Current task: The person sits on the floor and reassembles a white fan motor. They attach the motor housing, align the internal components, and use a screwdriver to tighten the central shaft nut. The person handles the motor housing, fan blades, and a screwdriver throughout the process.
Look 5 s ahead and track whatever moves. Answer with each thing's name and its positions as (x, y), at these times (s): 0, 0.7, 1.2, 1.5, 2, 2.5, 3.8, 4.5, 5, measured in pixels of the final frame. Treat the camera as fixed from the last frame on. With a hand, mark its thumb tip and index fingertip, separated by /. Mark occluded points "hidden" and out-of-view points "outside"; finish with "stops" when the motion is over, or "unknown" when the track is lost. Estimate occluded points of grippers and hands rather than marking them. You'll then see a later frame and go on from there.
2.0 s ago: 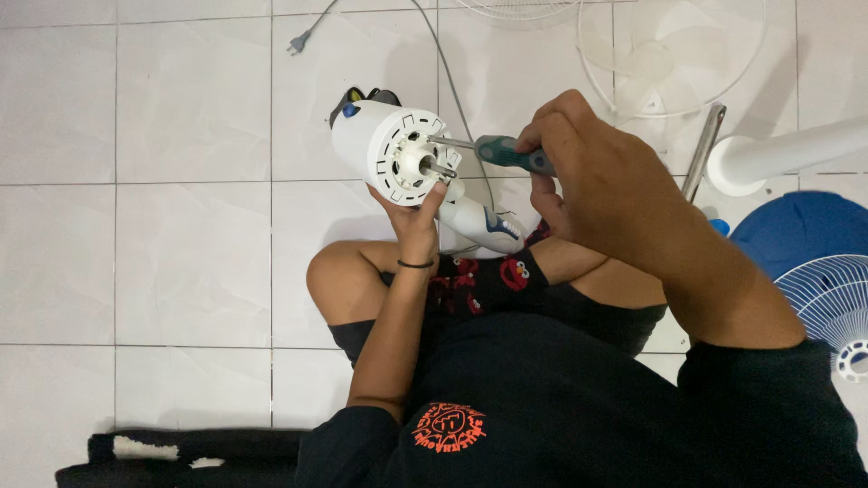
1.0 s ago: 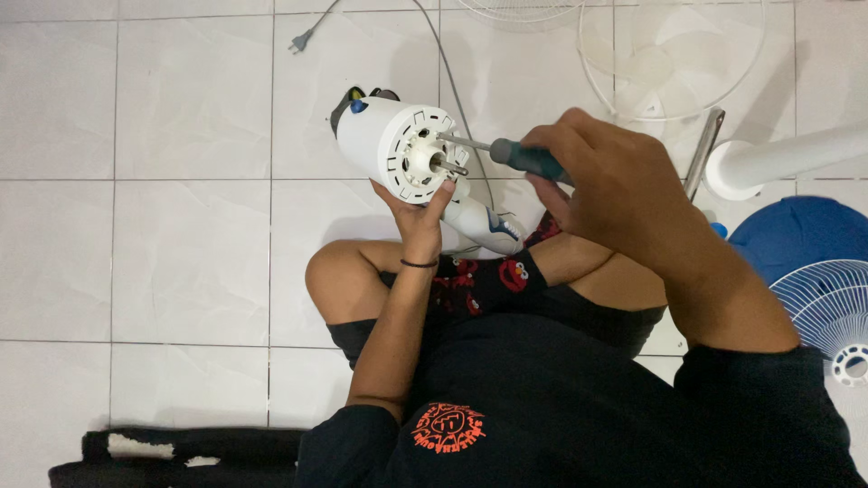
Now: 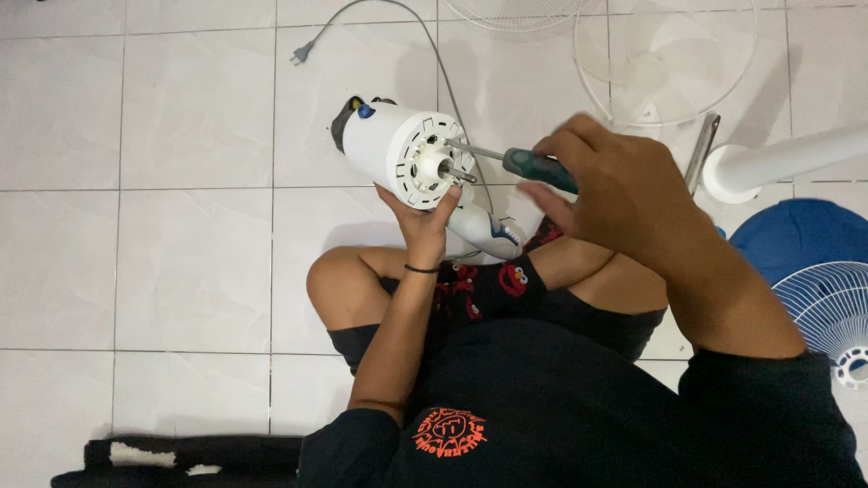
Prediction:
white fan motor assembly: (408, 155) (408, 153) (407, 152) (407, 152) (408, 122) stops
green-handled screwdriver: (522, 163) (528, 157) (526, 155) (530, 153) (513, 111) (510, 113) (516, 118) (520, 122) (520, 124)
left hand: (456, 190)/(381, 166) (461, 187)/(382, 164) (460, 186)/(381, 167) (462, 184)/(382, 166) (451, 154)/(381, 136) (453, 156)/(380, 138) (456, 160)/(383, 135) stops
right hand: (533, 188)/(546, 152) (547, 180)/(563, 151) (544, 176)/(561, 149) (549, 174)/(560, 146) (532, 130)/(547, 102) (521, 134)/(540, 113) (523, 141)/(530, 113) (551, 122)/(533, 107) (553, 126)/(537, 108)

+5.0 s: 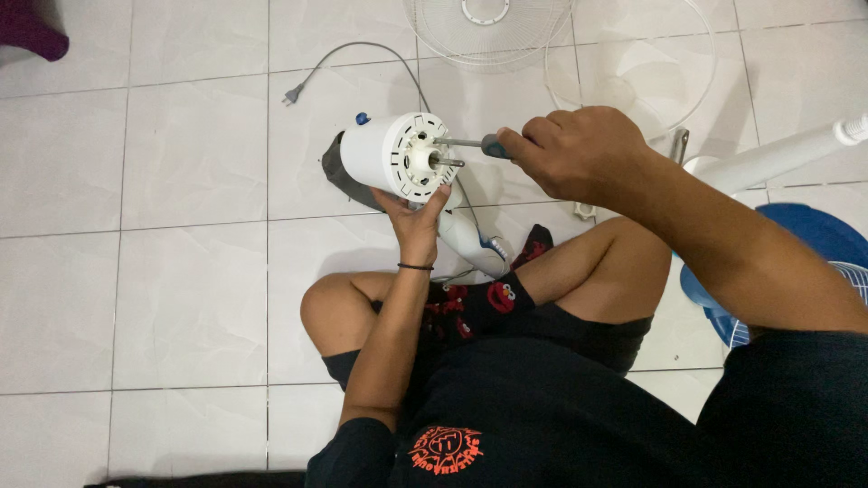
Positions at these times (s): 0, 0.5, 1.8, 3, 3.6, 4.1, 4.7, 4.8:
white fan motor assembly: (399, 157) (398, 157) (384, 169) (388, 171) (398, 171) (411, 164) (412, 169) (410, 171)
green-handled screwdriver: (496, 146) (525, 122) (598, 203) (594, 200) (613, 174) (534, 182) (510, 185) (508, 185)
small metal screw: hidden hidden hidden (560, 184) (556, 142) (451, 163) (429, 165) (429, 165)
left hand: (445, 188)/(375, 169) (439, 187)/(371, 172) (423, 199)/(364, 187) (430, 201)/(363, 189) (444, 201)/(373, 185) (459, 197)/(381, 178) (447, 205)/(397, 174) (440, 201)/(401, 172)
right hand: (527, 147)/(511, 131) (551, 131)/(552, 112) (599, 214)/(609, 200) (603, 206)/(610, 201) (634, 188)/(626, 176) (564, 196)/(556, 170) (533, 202)/(527, 176) (532, 203)/(527, 176)

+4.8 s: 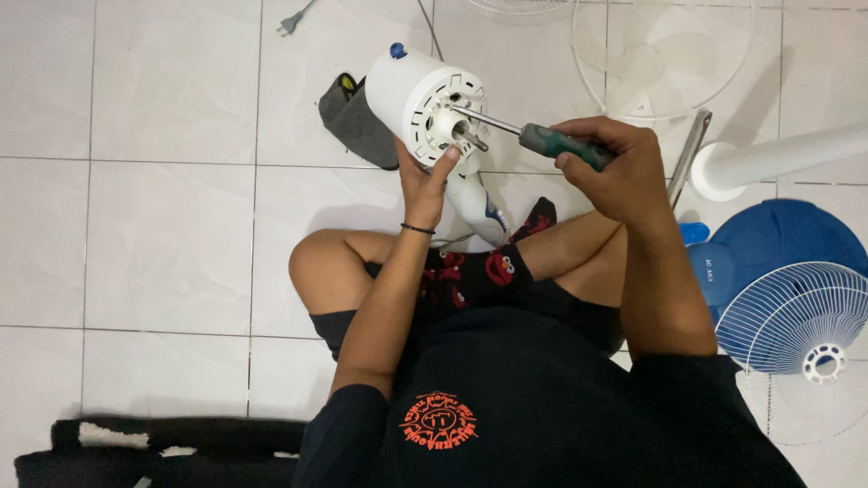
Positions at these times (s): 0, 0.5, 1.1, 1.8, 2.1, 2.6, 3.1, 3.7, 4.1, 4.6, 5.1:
white fan motor assembly: (426, 111) (418, 110) (427, 93) (418, 86) (385, 71) (366, 85) (378, 78) (390, 62) stops
green-handled screwdriver: (537, 138) (535, 172) (543, 206) (558, 201) (573, 201) (562, 189) (542, 178) (542, 174) (531, 181) stops
small metal screw: (450, 106) (457, 134) (486, 160) (525, 140) (540, 136) (528, 130) (501, 121) (501, 119) (484, 129) (476, 135) (475, 133)
left hand: (455, 150)/(413, 113) (469, 160)/(380, 133) (475, 168)/(458, 125) (471, 157)/(446, 127) (426, 124)/(409, 103) (417, 130)/(404, 112) (429, 127)/(415, 120) (444, 128)/(442, 126) (476, 139)/(487, 129) (463, 131)/(479, 127) (468, 133)/(482, 128)
right hand: (561, 161)/(560, 130) (566, 191)/(554, 168) (565, 216)/(551, 208) (577, 217)/(561, 206) (593, 215)/(578, 201) (582, 204)/(567, 194) (562, 188)/(544, 181) (562, 187)/(546, 179) (553, 194)/(537, 183) (547, 201)/(540, 185) (542, 201)/(539, 180)

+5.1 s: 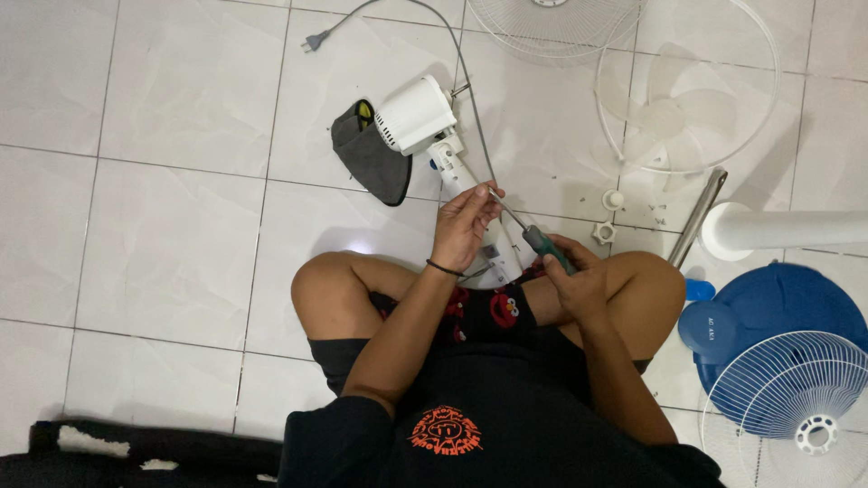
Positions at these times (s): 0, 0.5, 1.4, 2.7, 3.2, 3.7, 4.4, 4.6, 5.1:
white fan motor assembly: (416, 119) (416, 119) (416, 119) (410, 131) (420, 116) (396, 121) (404, 163) (405, 168) (424, 172)
green-handled screwdriver: (534, 239) (533, 238) (538, 240) (565, 232) (575, 221) (581, 232) (523, 237) (522, 236) (523, 230)
small metal screw: (488, 190) (480, 191) (480, 198) (524, 174) (533, 160) (501, 156) (447, 192) (451, 190) hidden
left hand: (481, 190)/(494, 186) (470, 191)/(483, 188) (470, 199)/(483, 192) (448, 137)/(398, 174) (446, 158)/(436, 151) (437, 184)/(430, 157) (439, 223)/(427, 187) (440, 226)/(429, 189) (455, 231)/(450, 204)
right hand: (547, 258)/(545, 237) (540, 259)/(548, 233) (545, 260)/(555, 236) (567, 252)/(578, 230) (577, 244)/(591, 222) (587, 260)/(607, 227) (541, 259)/(545, 231) (537, 258)/(541, 230) (540, 256)/(535, 228)

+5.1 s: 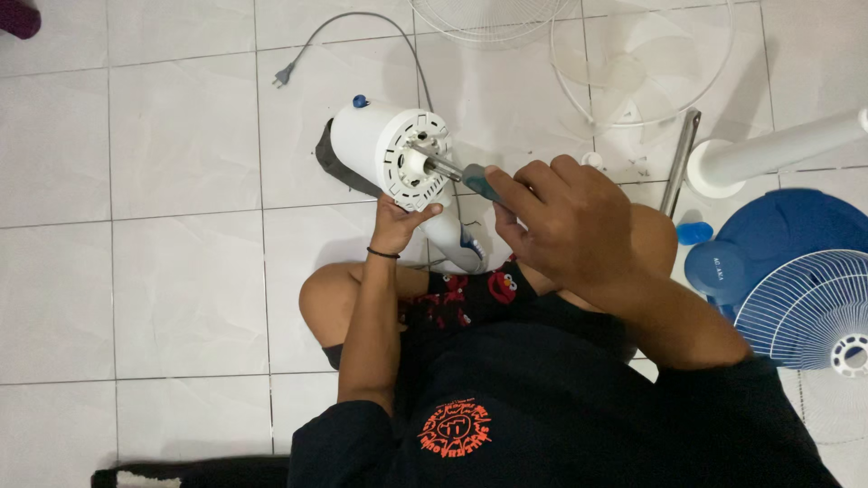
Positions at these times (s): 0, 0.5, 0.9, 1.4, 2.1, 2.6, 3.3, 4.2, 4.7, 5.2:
white fan motor assembly: (395, 155) (413, 151) (414, 149) (412, 151) (401, 158) (392, 161) (405, 159) (410, 148) (406, 143) (406, 142)
green-handled screwdriver: (477, 179) (514, 159) (520, 157) (516, 160) (498, 181) (481, 191) (477, 203) (486, 171) (493, 149) (497, 146)
left hand: (439, 208)/(429, 182) (457, 207)/(448, 182) (459, 204)/(451, 182) (458, 205)/(451, 182) (445, 212)/(432, 175) (419, 214)/(417, 180) (356, 172)/(395, 148) (369, 174)/(395, 146) (370, 172)/(393, 147) (370, 171)/(389, 150)
right hand: (501, 202)/(486, 173) (541, 192)/(550, 139) (536, 189)/(556, 142) (540, 190)/(552, 150) (507, 208)/(516, 171) (493, 218)/(497, 181) (491, 227)/(495, 194) (506, 189)/(505, 164) (509, 175)/(535, 141) (514, 174)/(541, 144)

